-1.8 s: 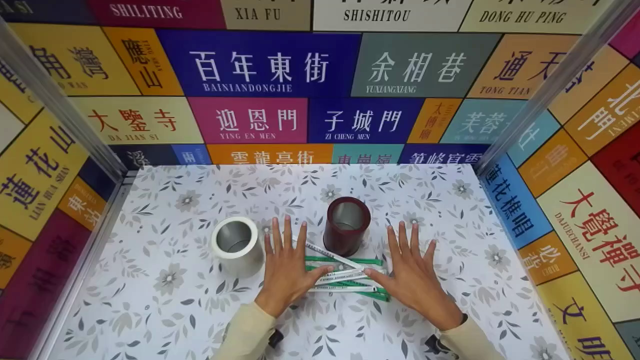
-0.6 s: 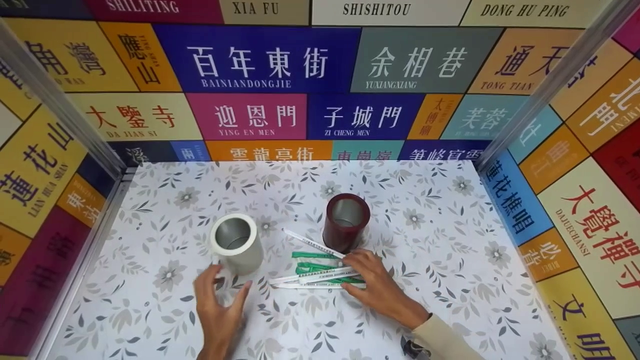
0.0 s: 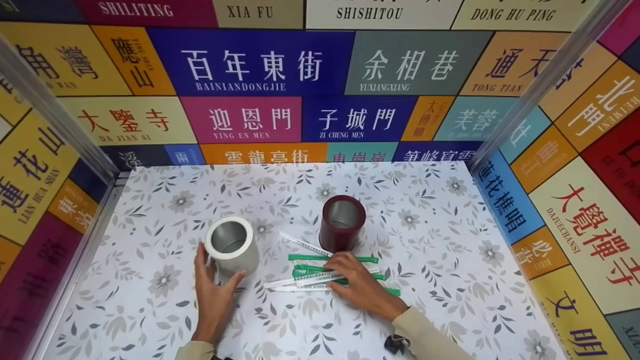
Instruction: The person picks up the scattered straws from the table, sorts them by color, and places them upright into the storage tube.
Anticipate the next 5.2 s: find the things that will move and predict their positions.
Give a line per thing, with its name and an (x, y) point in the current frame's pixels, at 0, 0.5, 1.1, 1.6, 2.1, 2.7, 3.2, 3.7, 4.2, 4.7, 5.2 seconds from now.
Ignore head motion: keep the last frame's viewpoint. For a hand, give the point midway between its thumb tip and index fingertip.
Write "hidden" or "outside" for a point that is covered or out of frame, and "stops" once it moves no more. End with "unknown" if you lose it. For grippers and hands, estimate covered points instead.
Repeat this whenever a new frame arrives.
white wrapped straw: (308, 280) (310, 279) (303, 266) (302, 240) (295, 215) (255, 201) (244, 207) (248, 227) (239, 221) stops
right hand: (331, 271) (331, 271) (325, 268) (307, 253) (292, 229) (256, 212) (248, 219) (254, 226) (280, 251) (320, 273) (339, 272)

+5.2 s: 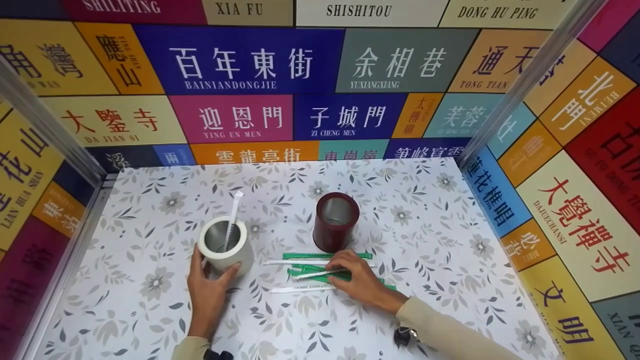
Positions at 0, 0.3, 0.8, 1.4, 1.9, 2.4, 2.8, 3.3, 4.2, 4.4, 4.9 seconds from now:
white wrapped straw: (328, 272) (328, 272) (326, 274) (320, 270) (301, 258) (279, 241) (266, 215) (246, 208) (240, 228) stops
right hand: (334, 269) (336, 267) (336, 268) (330, 269) (310, 262) (285, 239) (272, 216) (255, 202) (270, 238) (286, 250) (321, 271)

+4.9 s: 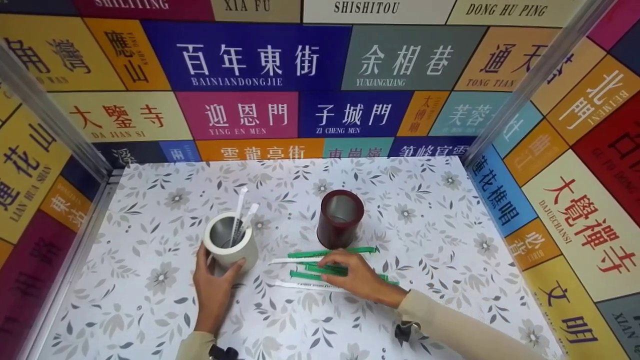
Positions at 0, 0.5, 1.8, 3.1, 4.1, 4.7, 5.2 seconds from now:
white wrapped straw: (315, 286) (315, 286) (315, 287) (286, 211) (245, 224) (240, 222) (240, 222)
right hand: (325, 267) (330, 279) (326, 282) (293, 206) (259, 213) (293, 242) (318, 258)

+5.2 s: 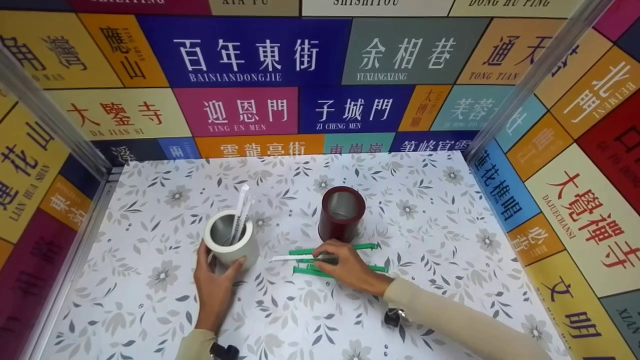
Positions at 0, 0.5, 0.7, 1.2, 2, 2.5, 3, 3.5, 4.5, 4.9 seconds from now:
white wrapped straw: (312, 257) (317, 256) (320, 256) (322, 261) (331, 262) (324, 252) (314, 228) (299, 210) (266, 203) (241, 227)
right hand: (319, 255) (335, 254) (340, 251) (344, 253) (353, 251) (347, 248) (322, 240) (297, 216) (262, 209) (267, 221)

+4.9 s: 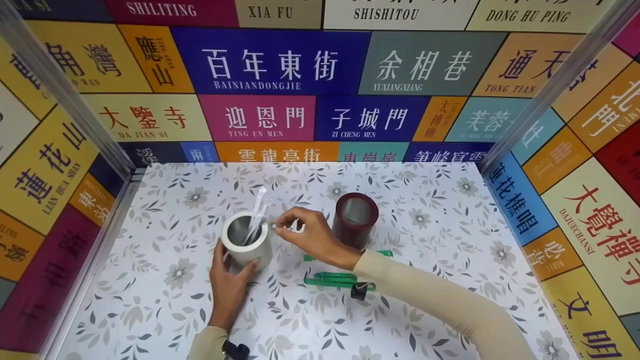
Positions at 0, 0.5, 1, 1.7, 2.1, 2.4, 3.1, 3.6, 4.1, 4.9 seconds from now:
green wrapped straw: (348, 256) (348, 256) (348, 256) (350, 255) (349, 255) (349, 255) (354, 258) (385, 248) (413, 191) (372, 210)
left hand: (248, 241) (250, 264) (298, 265) (332, 231) (345, 219) (352, 218) stops
right hand: (283, 223) (309, 242) (338, 256) (366, 255) (364, 253) (362, 255) (375, 251) (396, 243) (407, 200) (384, 217)

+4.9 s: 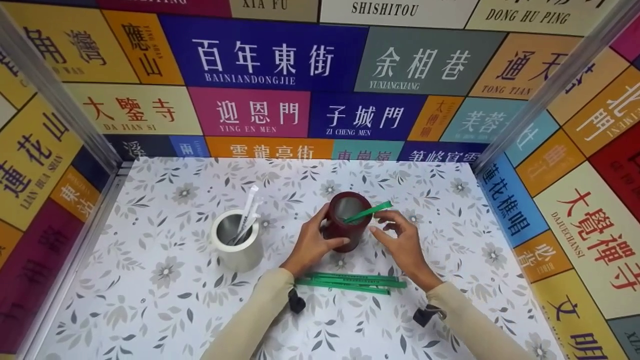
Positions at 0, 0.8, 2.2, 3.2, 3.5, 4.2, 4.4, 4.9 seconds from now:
green wrapped straw: (352, 277) (351, 277) (358, 263) (376, 200) (384, 179) (371, 205) stops
right hand: (378, 217) (364, 268) (370, 261) (382, 203) (381, 186) (378, 190) (386, 193) (382, 228)

